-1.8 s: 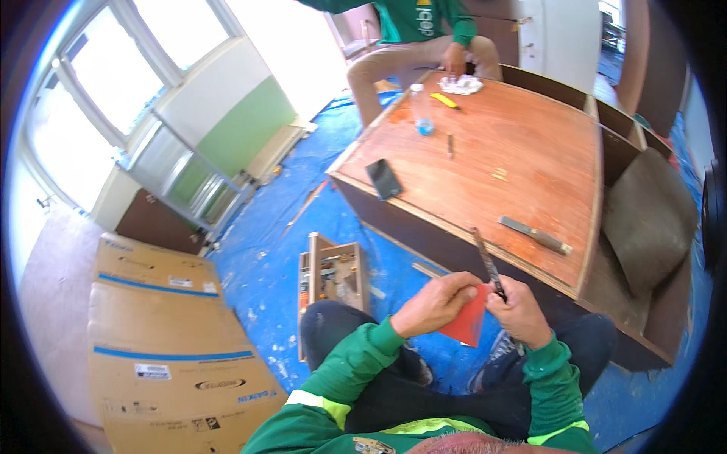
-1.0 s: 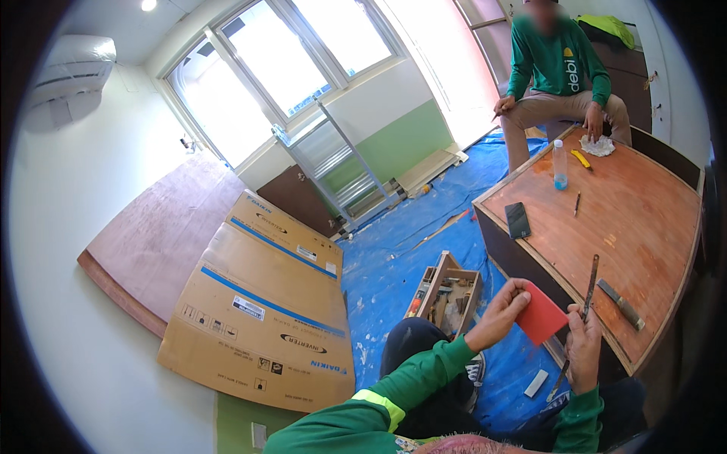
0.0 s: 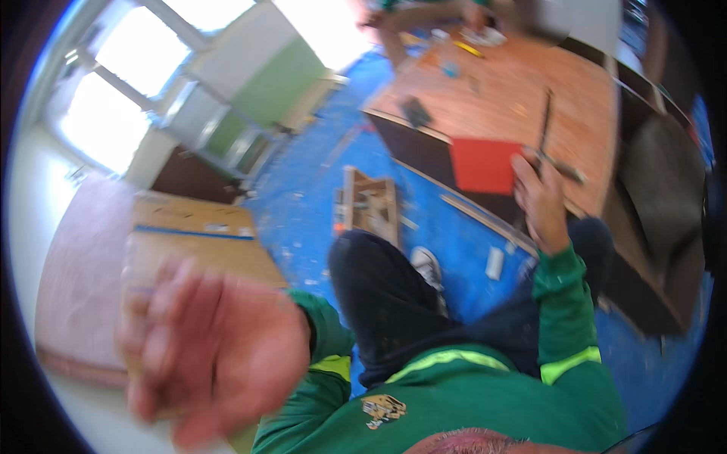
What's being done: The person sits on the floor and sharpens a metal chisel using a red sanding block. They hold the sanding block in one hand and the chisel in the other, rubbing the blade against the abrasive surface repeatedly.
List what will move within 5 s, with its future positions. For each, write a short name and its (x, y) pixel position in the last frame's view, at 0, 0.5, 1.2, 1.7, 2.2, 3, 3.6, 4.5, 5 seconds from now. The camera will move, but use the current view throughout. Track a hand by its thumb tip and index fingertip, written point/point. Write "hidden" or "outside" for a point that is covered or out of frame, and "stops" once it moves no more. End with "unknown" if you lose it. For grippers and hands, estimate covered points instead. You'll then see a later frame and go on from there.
flat red rectangular card: (486, 166) (531, 171) (538, 173) (537, 176) (322, 214) (277, 264) (230, 322) outside (398, 146)
long thin metal blade: (541, 153) (572, 170) (555, 198) (545, 193) (576, 244) (558, 285) (609, 186) (602, 226) (633, 224)
left hand: (213, 417)/(144, 378) (517, 181)/(518, 180) (531, 172)/(528, 171) (532, 177)/(530, 173) (300, 166)/(316, 157) (222, 411)/(246, 415) (182, 299)/(207, 300) unknown
right hand: (523, 159)/(522, 157) (555, 165)/(549, 169) (552, 192)/(550, 190) (543, 192)/(542, 188) (645, 315)/(665, 277) (585, 438)/(646, 372) (620, 213)/(551, 165) (690, 240)/(695, 172) unknown

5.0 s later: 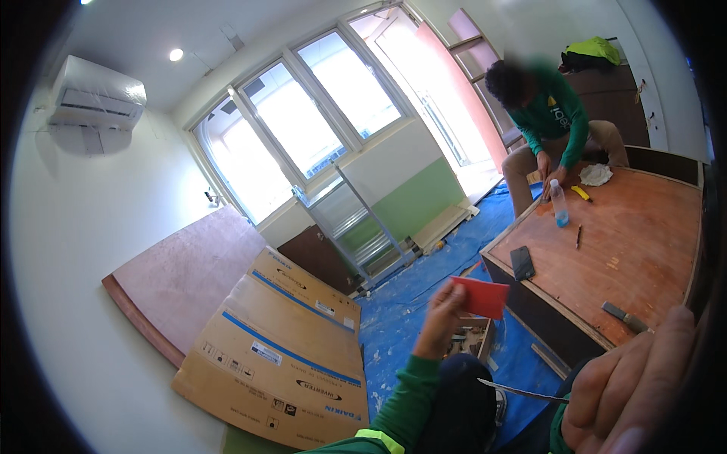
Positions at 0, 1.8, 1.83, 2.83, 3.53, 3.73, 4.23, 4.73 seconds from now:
flat red rectangular card: (480, 297) (510, 332) (510, 327) (474, 261) (550, 343) (556, 347) stops
long thin metal blade: (545, 396) (588, 323) (592, 318) (575, 362) (588, 346) (595, 344) stops
left hand: (460, 286)/(473, 284) (505, 325)/(503, 322) (504, 321)/(501, 317) (464, 254)/(445, 256) (545, 327)/(548, 326) (547, 326)/(546, 331) (547, 336)/(549, 339) (544, 332)/(546, 335)

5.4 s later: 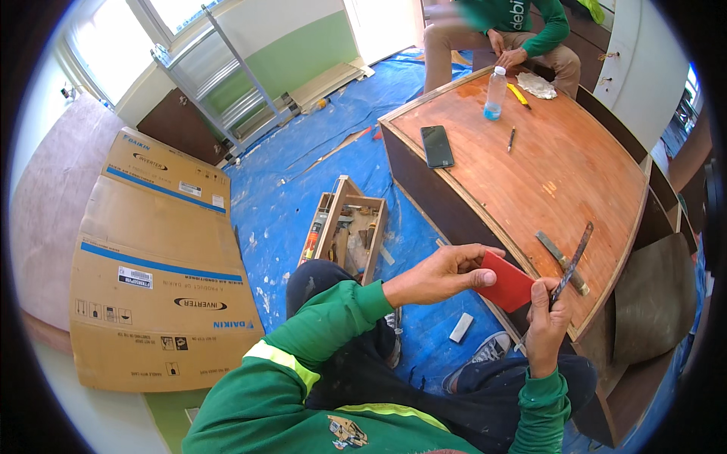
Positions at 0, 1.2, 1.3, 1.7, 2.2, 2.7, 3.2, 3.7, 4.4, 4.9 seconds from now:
flat red rectangular card: (504, 283) (500, 290) (500, 290) (501, 289) (503, 294) (501, 293) (500, 293) (501, 280) (516, 278) (531, 288)
long thin metal blade: (557, 293) (554, 294) (554, 294) (554, 292) (557, 291) (553, 287) (552, 289) (555, 281) (562, 282) (550, 316)
left hand: (493, 277)/(504, 249) (490, 296)/(492, 284) (489, 298)/(492, 284) (487, 300)/(492, 287) (487, 308)/(494, 292) (486, 307)/(491, 292) (486, 307)/(490, 293) (490, 286)/(500, 272) (509, 275)/(514, 268) (531, 280)/(532, 278)
right hand: (540, 282)/(533, 292) (535, 284)/(530, 291) (536, 283)/(532, 290) (536, 284)/(534, 287) (538, 284)/(535, 286) (537, 283)/(532, 287) (536, 284)/(531, 287) (534, 283)/(531, 286) (550, 277)/(550, 277) (546, 319)/(556, 300)

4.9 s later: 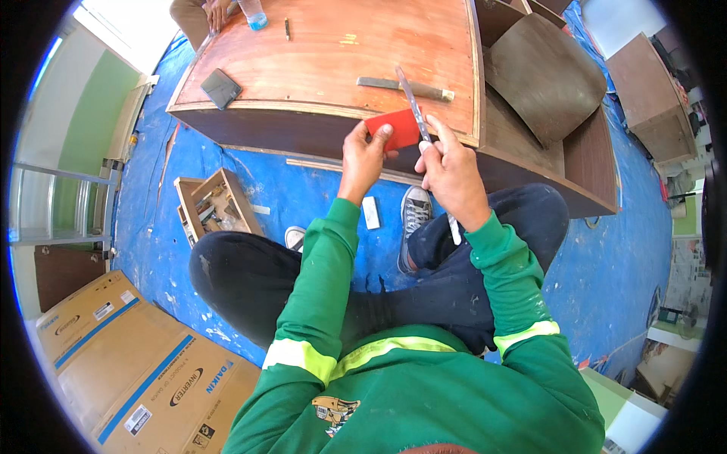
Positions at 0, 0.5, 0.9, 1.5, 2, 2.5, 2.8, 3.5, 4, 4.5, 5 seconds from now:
flat red rectangular card: (393, 129) (385, 126) (390, 112) (384, 98) (370, 98) (370, 98) (370, 99) (369, 99) (377, 98) (367, 100) (370, 100)
long thin metal blade: (427, 138) (404, 148) (396, 138) (403, 127) (382, 119) (374, 113) (371, 112) (372, 114) (384, 126) (417, 131) (386, 123)
left hand: (386, 123)/(388, 121) (378, 122)/(379, 121) (381, 112)/(381, 111) (377, 96)/(371, 94) (368, 100)/(357, 98) (366, 102)/(353, 103) (364, 103)/(355, 105) (365, 100)/(356, 100) (367, 97)/(367, 91) (367, 100)/(358, 94) (367, 102)/(361, 95)
right hand: (424, 143)/(421, 121) (405, 163)/(404, 136) (402, 156)/(396, 126) (408, 147)/(406, 115) (393, 145)/(387, 116) (387, 142)/(381, 116) (385, 143)/(379, 114) (386, 144)/(381, 115) (388, 131)/(382, 114) (414, 121)/(404, 99) (402, 159)/(397, 124)

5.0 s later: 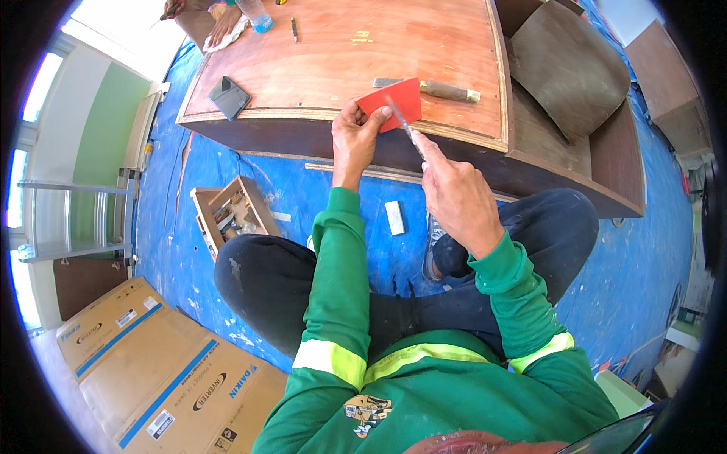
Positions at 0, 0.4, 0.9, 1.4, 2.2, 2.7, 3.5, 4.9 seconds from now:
long thin metal blade: (410, 133) (391, 117) (393, 118) (394, 120) (396, 124) (392, 119) (374, 76) (378, 104)
right hand: (428, 172)/(422, 133) (414, 153)/(404, 117) (411, 155)/(404, 120) (413, 153)/(404, 118) (414, 155)/(404, 119) (414, 153)/(403, 118) (382, 99)/(377, 75) (395, 134)/(388, 106)

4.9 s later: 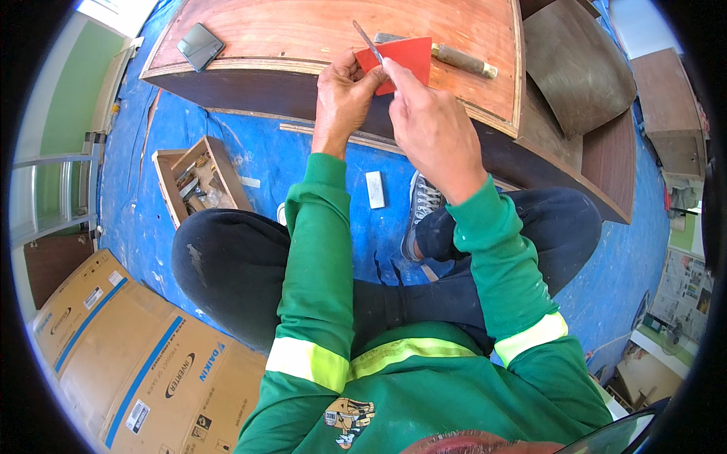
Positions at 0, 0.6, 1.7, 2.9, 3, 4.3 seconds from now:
long thin metal blade: (382, 61) (401, 84) stops
right hand: (397, 99)/(393, 66) (413, 106)/(405, 71) (418, 118)/(408, 83) (418, 128)/(413, 85) (419, 127)/(414, 85) (418, 116)/(407, 84)

